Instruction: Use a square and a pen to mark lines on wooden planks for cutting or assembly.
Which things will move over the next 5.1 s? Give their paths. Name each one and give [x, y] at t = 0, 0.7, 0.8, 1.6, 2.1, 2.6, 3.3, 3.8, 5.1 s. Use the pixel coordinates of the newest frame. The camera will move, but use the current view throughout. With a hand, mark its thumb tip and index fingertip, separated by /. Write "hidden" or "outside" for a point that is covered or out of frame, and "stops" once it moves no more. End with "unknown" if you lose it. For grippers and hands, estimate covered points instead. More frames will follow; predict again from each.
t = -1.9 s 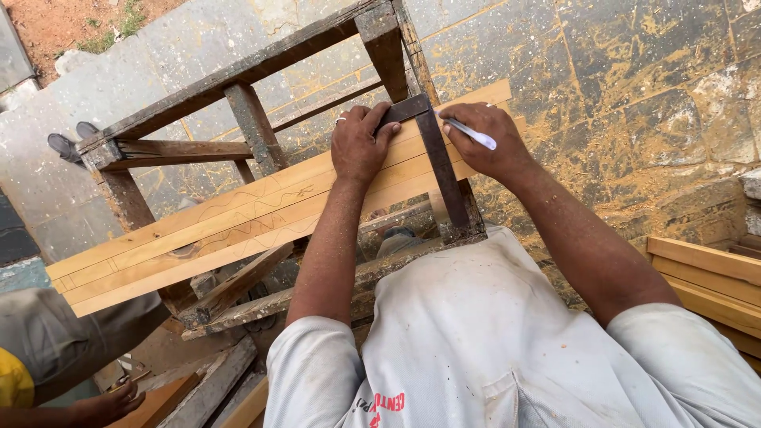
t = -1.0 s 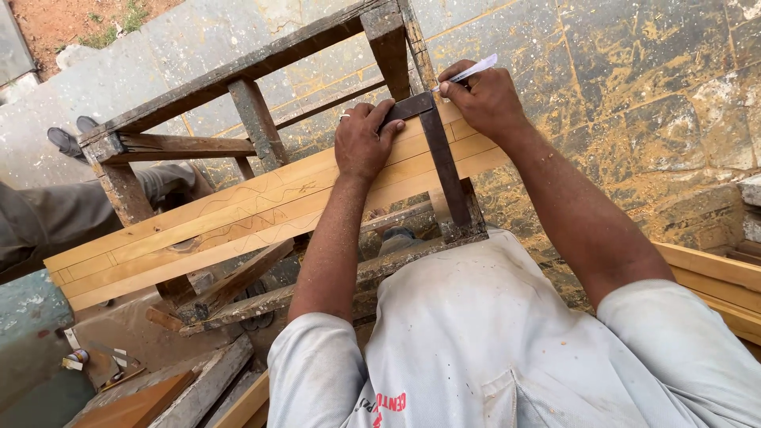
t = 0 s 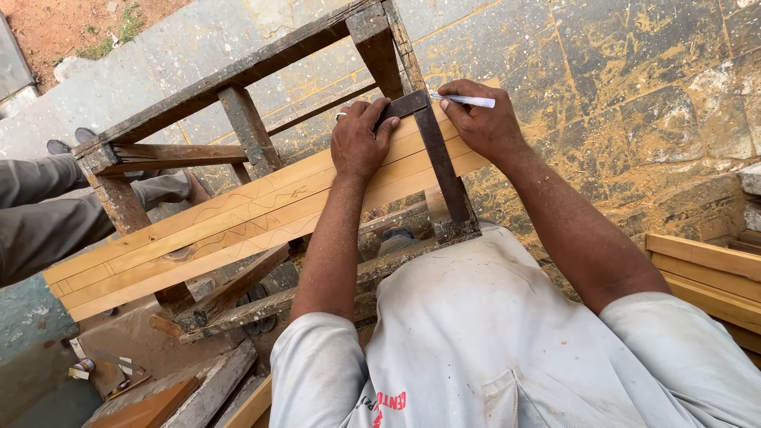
metal try square: [434, 145] [436, 143] [435, 143] [449, 136] [452, 135] [451, 138] [457, 133] [460, 132] [248, 257]
white ballpoint pen: [465, 100] [471, 130] [463, 80] [492, 97] [515, 171] [499, 68] [491, 91] [523, 164] [286, 203]
left hand: [399, 121]/[385, 102] [399, 119]/[384, 101] [398, 119]/[383, 100] [413, 112]/[398, 94] [414, 111]/[398, 94] [414, 111]/[399, 93] [421, 112]/[406, 91] [424, 111]/[407, 91] [217, 204]/[195, 196]
right hand: [444, 101]/[443, 93] [464, 151]/[463, 154] [448, 102]/[447, 103] [468, 97]/[467, 87] [488, 166]/[482, 160] [473, 76]/[472, 72] [470, 89]/[467, 81] [502, 179]/[497, 175] [304, 239]/[272, 195]

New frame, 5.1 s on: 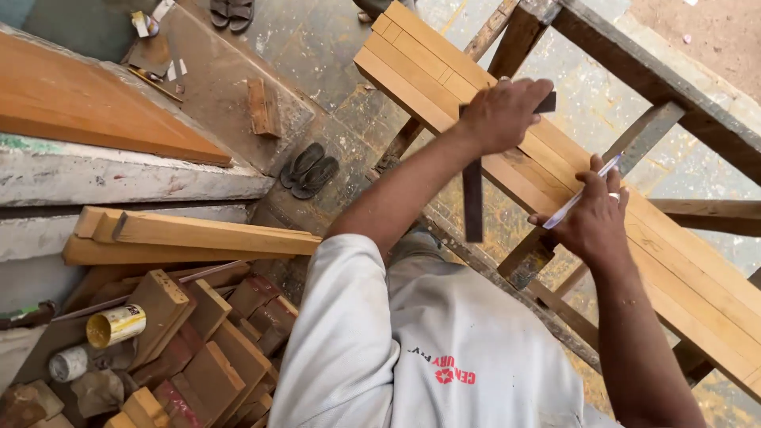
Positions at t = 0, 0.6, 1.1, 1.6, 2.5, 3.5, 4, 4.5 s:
metal try square: [472, 166] [444, 95] [442, 102] [448, 103] [455, 115] [451, 107] [451, 112] [437, 125]
white ballpoint pen: [580, 194] [565, 172] [564, 165] [553, 68] [462, 12] [456, 27] [436, 43] [420, 65]
left hand: [538, 118]/[539, 91] [522, 103]/[514, 82] [524, 95]/[514, 69] [526, 92]/[521, 64] [535, 106]/[540, 77] [524, 92]/[529, 59] [526, 95]/[523, 64] [510, 99]/[523, 57]
right hand: [533, 221]/[581, 176] [514, 207]/[565, 157] [521, 202]/[565, 148] [528, 59]/[527, 55] [442, 34]/[449, 28] [430, 42]/[442, 36] [413, 60]/[424, 59] [401, 88]/[410, 81]

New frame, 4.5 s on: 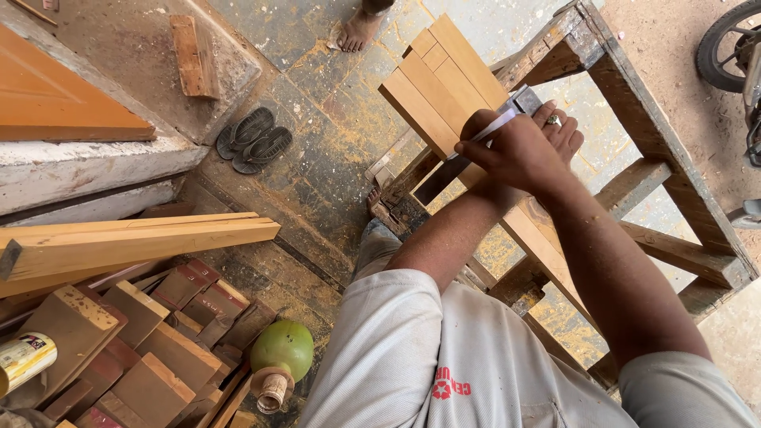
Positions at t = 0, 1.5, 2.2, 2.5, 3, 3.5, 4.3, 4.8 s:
metal try square: [455, 165] [450, 117] [435, 133] [428, 140] [444, 120] [442, 112] [432, 108] [427, 112]
white ballpoint pen: [489, 130] [569, 85] [469, 83] [459, 90] [497, 49] [514, 41] [497, 50] [472, 46]
left hand: [546, 167]/[571, 128] [545, 124]/[540, 103] [541, 124]/[547, 84] [543, 123]/[550, 81] [539, 119]/[544, 84] [534, 108]/[544, 98] [538, 108]/[540, 84] [542, 130]/[555, 73]
right hand: [460, 150]/[469, 141] [528, 87]/[547, 89] [438, 100]/[449, 92] [430, 111]/[439, 103] [468, 70]/[472, 67] [480, 55]/[492, 49] [457, 66]/[468, 63] [439, 68]/[443, 63]

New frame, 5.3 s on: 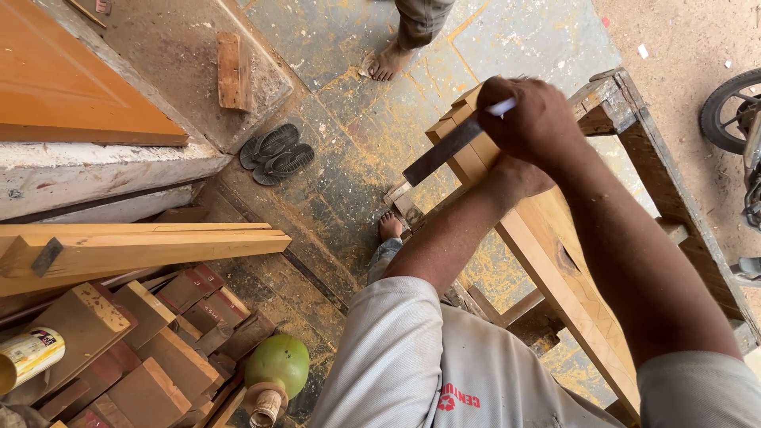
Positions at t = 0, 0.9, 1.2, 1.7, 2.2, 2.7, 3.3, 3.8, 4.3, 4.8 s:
metal try square: [455, 140] [644, 386] [612, 426] outside outside outside [690, 410] [660, 371] [654, 375] [654, 372]
white ballpoint pen: [498, 108] [627, 403] outside outside outside outside outside outside [661, 418] [653, 410]
bundle of light wooden planks: [564, 244] [646, 331] [638, 335] [658, 347] [660, 332] [678, 346] outside stops
left hand: [563, 148]/[573, 115] [553, 326]/[619, 270] [541, 307]/[611, 285] [561, 301]/[621, 291] [557, 272]/[611, 290] [553, 290]/[591, 294] [643, 422]/[651, 397] [609, 379]/[635, 375] [607, 382]/[630, 376] [604, 381]/[628, 374]
right hand: [498, 98]/[497, 104] [616, 379]/[624, 388] [591, 417]/[594, 423] outside [570, 424]/outside [605, 420]/outside outside outside [653, 407]/[652, 400] [645, 402]/[645, 394]

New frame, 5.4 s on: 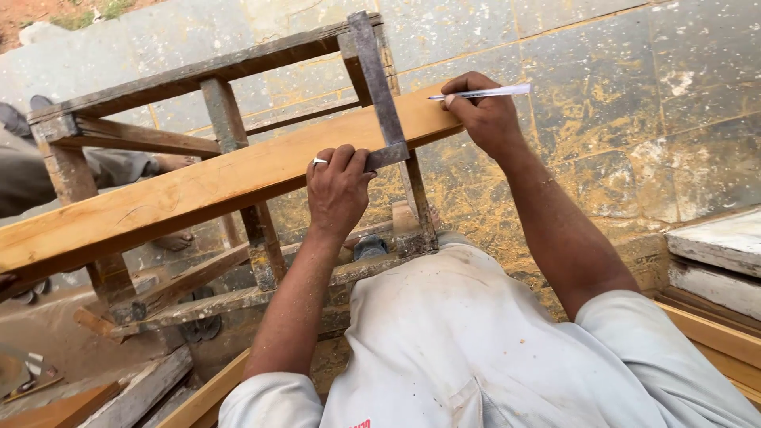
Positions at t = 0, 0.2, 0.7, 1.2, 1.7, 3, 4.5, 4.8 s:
metal try square: [384, 103] [393, 101] [390, 104] [391, 103] [389, 101] [404, 86] [411, 81] [411, 78]
white ballpoint pen: [482, 93] [482, 90] [480, 94] [466, 95] [434, 96] [465, 79] [472, 78] [475, 110]
left hand: [373, 175]/[364, 153] [384, 169]/[374, 147] [382, 174]/[372, 150] [381, 171]/[371, 149] [379, 171]/[369, 147] [395, 159]/[384, 135] [401, 156]/[393, 130] [402, 154]/[394, 128]
right hand: [450, 100]/[448, 96] [449, 98]/[445, 93] [448, 100]/[445, 95] [435, 102]/[434, 96] [412, 98]/[410, 91] [439, 84]/[435, 79] [447, 100]/[446, 98] [449, 120]/[448, 118]

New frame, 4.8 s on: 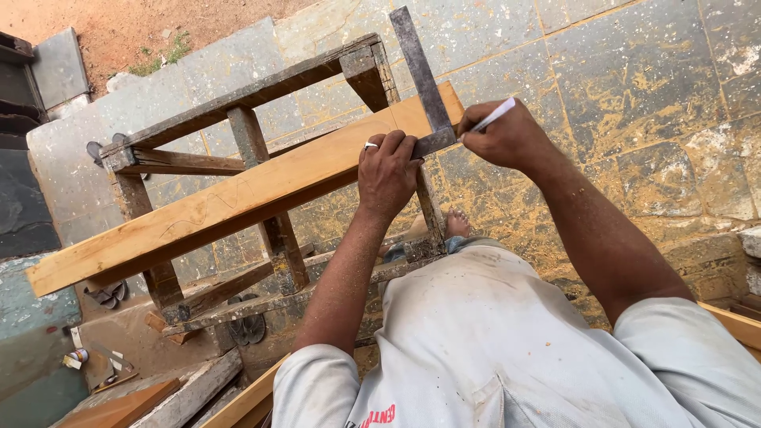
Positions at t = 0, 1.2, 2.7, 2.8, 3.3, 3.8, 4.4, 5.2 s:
metal try square: [427, 92] [209, 218] [181, 183] [186, 190] [191, 192] [192, 188] [176, 214] [172, 217]
white ballpoint pen: [489, 119] [274, 231] [171, 206] [190, 236] [161, 214] [177, 207] [149, 218] [140, 225]
left hand: [419, 163]/[411, 138] [252, 243]/[255, 234] [241, 231]/[243, 226] [237, 230]/[237, 219] [239, 229]/[240, 222] [244, 231]/[247, 225] [222, 242]/[216, 237] [217, 249]/[213, 239]
right hand: [464, 129]/[463, 127] [276, 246]/[261, 229] [183, 227]/[185, 219] [193, 247]/[195, 238] [170, 234]/[173, 226] [188, 228]/[195, 220] [161, 237]/[162, 230] [151, 243]/[155, 237]

